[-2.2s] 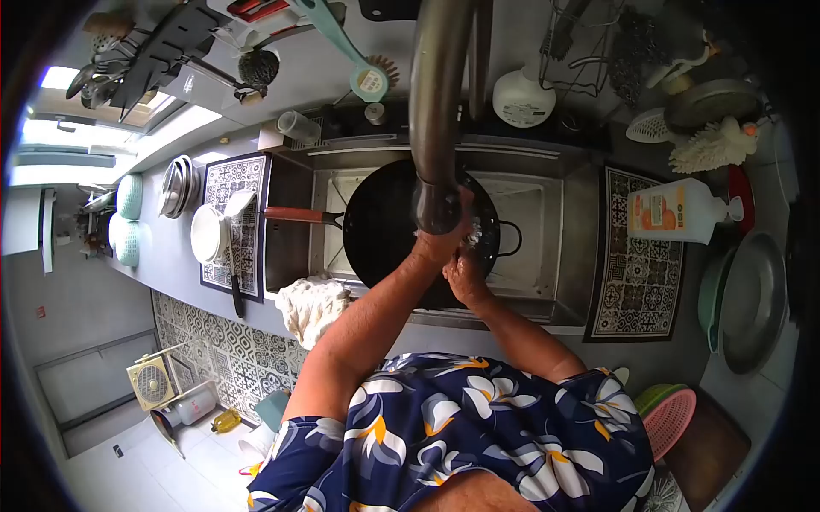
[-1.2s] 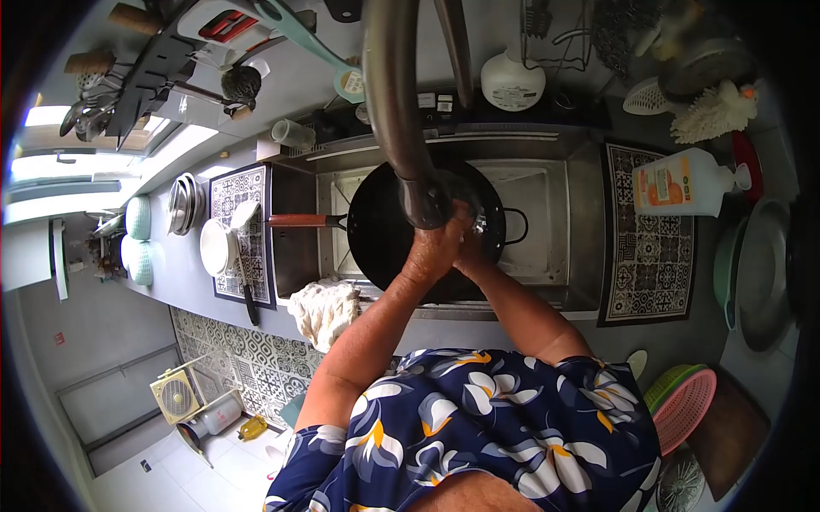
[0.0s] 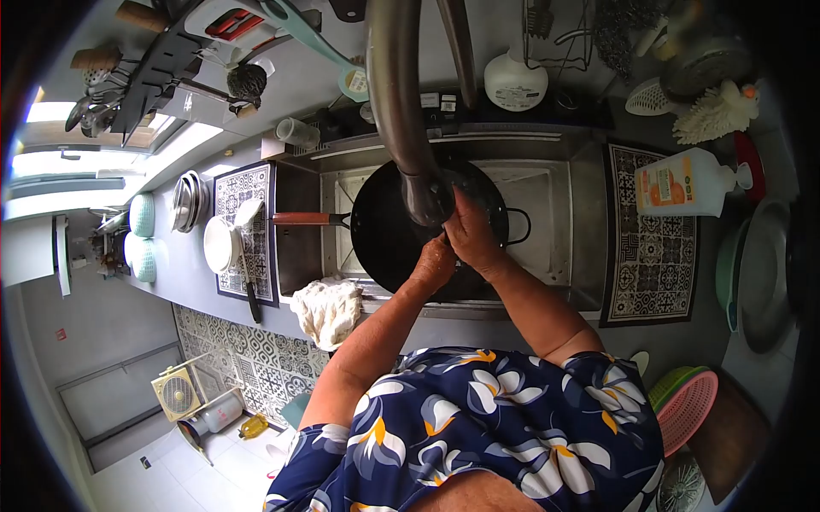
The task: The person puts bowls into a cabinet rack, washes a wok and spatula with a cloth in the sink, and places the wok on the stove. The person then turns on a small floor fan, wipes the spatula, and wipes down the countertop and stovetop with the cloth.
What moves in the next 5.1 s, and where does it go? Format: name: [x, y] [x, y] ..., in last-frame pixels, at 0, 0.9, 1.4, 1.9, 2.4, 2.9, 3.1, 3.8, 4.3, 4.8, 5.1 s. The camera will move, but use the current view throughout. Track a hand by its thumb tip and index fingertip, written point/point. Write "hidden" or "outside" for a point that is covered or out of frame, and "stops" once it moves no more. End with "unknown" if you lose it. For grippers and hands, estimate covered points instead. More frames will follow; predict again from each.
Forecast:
black chopsticks: hidden hidden [426, 238] [428, 248] [430, 237] [461, 210] [458, 217] [449, 235] [460, 236] [456, 235] [410, 223]
left hand: [454, 248]/[456, 237] [448, 219]/[442, 212] [418, 247]/[430, 258] [413, 268]/[421, 282] [435, 247]/[427, 240] [454, 227]/[447, 214] [456, 229]/[451, 211] [405, 193]/[402, 191] [441, 202]/[452, 199] [447, 208]/[450, 223] [377, 205]/[396, 209]
right hand: [447, 200]/[431, 190] [423, 205]/[419, 186] [456, 177]/[440, 180] [458, 167]/[447, 172] [440, 195]/[425, 200] [472, 174]/[454, 165] [442, 192]/[434, 185] [465, 222]/[450, 227] [476, 220]/[468, 230] [462, 223]/[455, 233] [452, 140]/[447, 144]

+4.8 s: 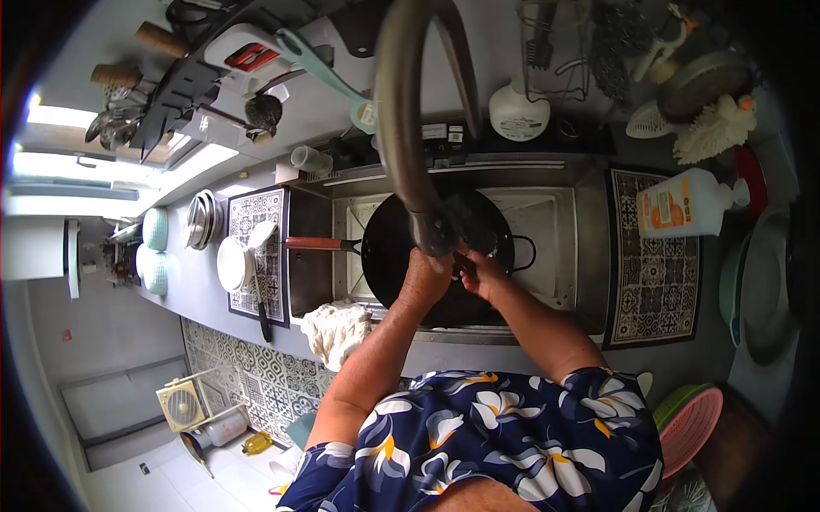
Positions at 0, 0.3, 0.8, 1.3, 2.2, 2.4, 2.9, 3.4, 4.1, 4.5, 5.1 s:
black chopsticks: [463, 262] [418, 251] [384, 267] [423, 272] [363, 335] [361, 357] [387, 292] [338, 338] [370, 333] [366, 326] [428, 292]
small white bowl: [231, 264] [231, 264] [231, 264] [231, 264] [231, 264] [231, 264] [231, 264] [232, 262] [241, 264] [218, 283] [198, 301]
large white bowl: [245, 266] [245, 266] [245, 266] [245, 266] [245, 266] [245, 266] [245, 266] [245, 265] [240, 245] [255, 260] [208, 293]
left hand: [453, 238]/[456, 252] [387, 235]/[405, 238] [350, 262]/[368, 259] [361, 289]/[362, 262] [255, 419]/[269, 411] [241, 395]/[254, 389] [223, 306]/[237, 300] [235, 281]/[245, 271] [221, 267]/[208, 238] [236, 267]/[204, 248] [200, 322]/[209, 307]
right hand: [469, 250]/[462, 260] [459, 170]/[454, 174] [426, 262]/[421, 233] [462, 262]/[459, 273] [365, 352]/[372, 345] [362, 370]/[366, 358] [375, 307]/[383, 306] [328, 342]/[336, 341] [358, 335]/[367, 335] [366, 323]/[366, 320] [411, 293]/[418, 288]

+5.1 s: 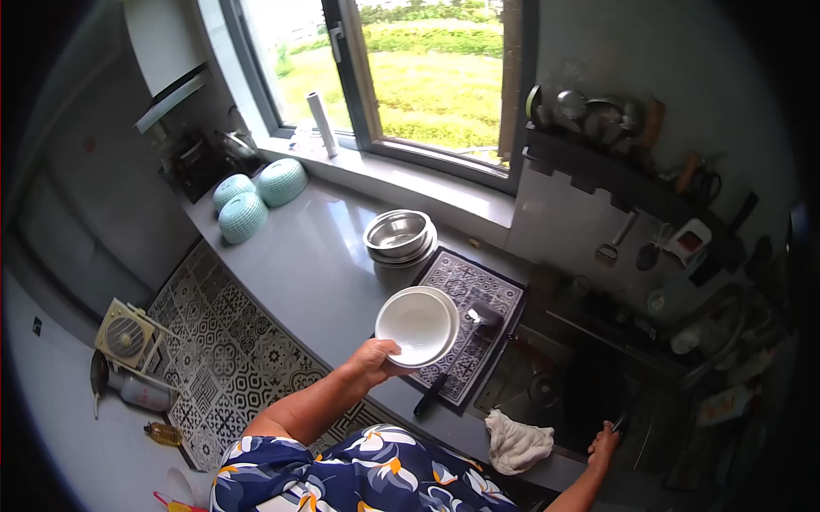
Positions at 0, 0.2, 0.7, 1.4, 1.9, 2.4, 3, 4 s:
black chopsticks: [619, 424] [583, 412] [455, 361] [254, 237] [197, 236] [184, 229] [166, 214] [180, 226]
small white bowl: [414, 326] [329, 340] [210, 374] [166, 332] [152, 305] [143, 266] [133, 257] [142, 220]
large white bowl: [427, 326] [343, 337] [222, 373] [175, 333] [159, 307] [149, 267] [137, 259] [145, 223]
left hand: [399, 351]/[409, 341] [322, 362]/[332, 351] [211, 392]/[221, 386] [172, 344]/[179, 342] [156, 316]/[161, 314] [144, 273]/[149, 273] [139, 259]/[141, 260] [141, 226]/[144, 228]
right hand: [606, 422]/[606, 421] [597, 413]/[594, 416] [474, 373]/[462, 374] [251, 252]/[254, 256] [195, 242]/[198, 250] [182, 235]/[184, 241] [166, 217]/[168, 220] [177, 229]/[180, 231]

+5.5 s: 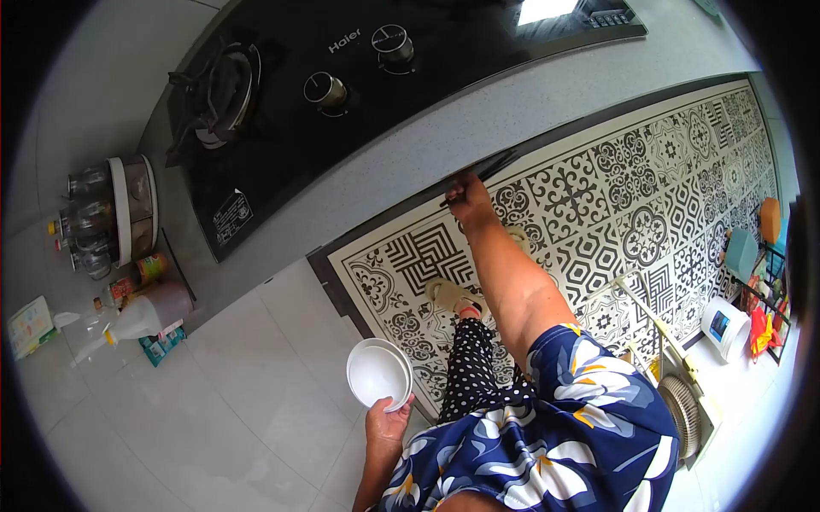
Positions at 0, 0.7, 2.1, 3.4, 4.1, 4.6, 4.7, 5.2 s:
black chopsticks: [479, 178] [582, 272] hidden hidden hidden hidden hidden hidden
small white bowl: [377, 376] [382, 370] [396, 353] [516, 272] [537, 174] [518, 184] [525, 182] [514, 186]
large white bowl: [386, 371] [390, 363] [403, 347] [455, 291] [425, 313] [408, 308] [406, 303] [426, 282]
black dish rack drawer: [461, 187] [499, 243] stops
left hand: [389, 398]/[394, 388] [391, 390]/[398, 379] [397, 375]/[401, 360] [459, 313]/[446, 301] [415, 339]/[409, 318] [397, 334]/[397, 316] [396, 326]/[400, 309] [416, 307]/[422, 295]
right hand: [461, 171]/[461, 174] [561, 269]/[555, 266] [397, 294]/[399, 279] [551, 268]/[537, 234] [543, 179]/[551, 144] [518, 191]/[521, 164] [524, 191]/[528, 165] [508, 208]/[525, 178]

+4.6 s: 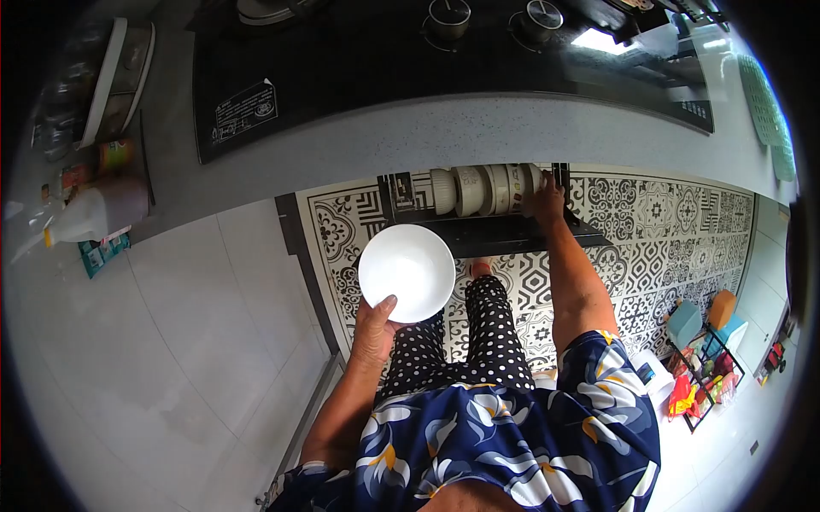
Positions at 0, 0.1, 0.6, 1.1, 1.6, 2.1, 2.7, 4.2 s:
large white bowl: [406, 273] [406, 267] [432, 252] [464, 233] [535, 181] [516, 143] hidden hidden
black dish rack drawer: [484, 234] [484, 234] [484, 234] [484, 234] [484, 234] [484, 234] [508, 226] [495, 145]
left hand: [392, 298]/[387, 277] [394, 290]/[393, 271] [419, 275]/[420, 263] [452, 258]/[453, 247] [522, 165]/[521, 175] [508, 136]/[507, 130] [523, 197]/[513, 192] [330, 329]/[324, 331]
right hand: [530, 193]/[541, 170] [528, 194]/[541, 172] [516, 205]/[539, 183] [512, 198]/[531, 182] [562, 239]/[577, 220] [555, 243]/[566, 228] [564, 242]/[585, 224] [526, 268]/[518, 273]

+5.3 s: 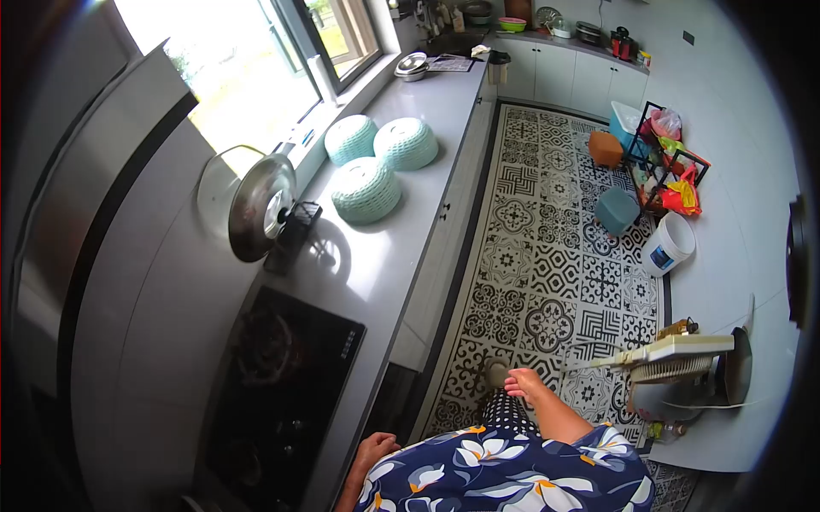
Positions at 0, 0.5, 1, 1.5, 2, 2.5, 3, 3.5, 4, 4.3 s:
metal spatula with black handle: [451, 61] [451, 61] [451, 61] [451, 61] [451, 61] [451, 61] [451, 61] [454, 63] [457, 57] [474, 43]
left hand: [393, 437]/[393, 437] [455, 286]/[454, 291] [473, 170]/[474, 177] [509, 110]/[510, 115] [514, 82]/[514, 86] [501, 54]/[502, 59] [475, 58]/[469, 64] [470, 63]/[464, 63] [471, 59]/[471, 61] [485, 48]/[484, 49]
right hand: [510, 372]/[508, 374] [558, 251]/[556, 255] [568, 211]/[567, 214] [592, 177]/[591, 181] [583, 119]/[583, 124] [565, 108]/[562, 112] [537, 62]/[536, 64] [487, 47]/[479, 43] stops

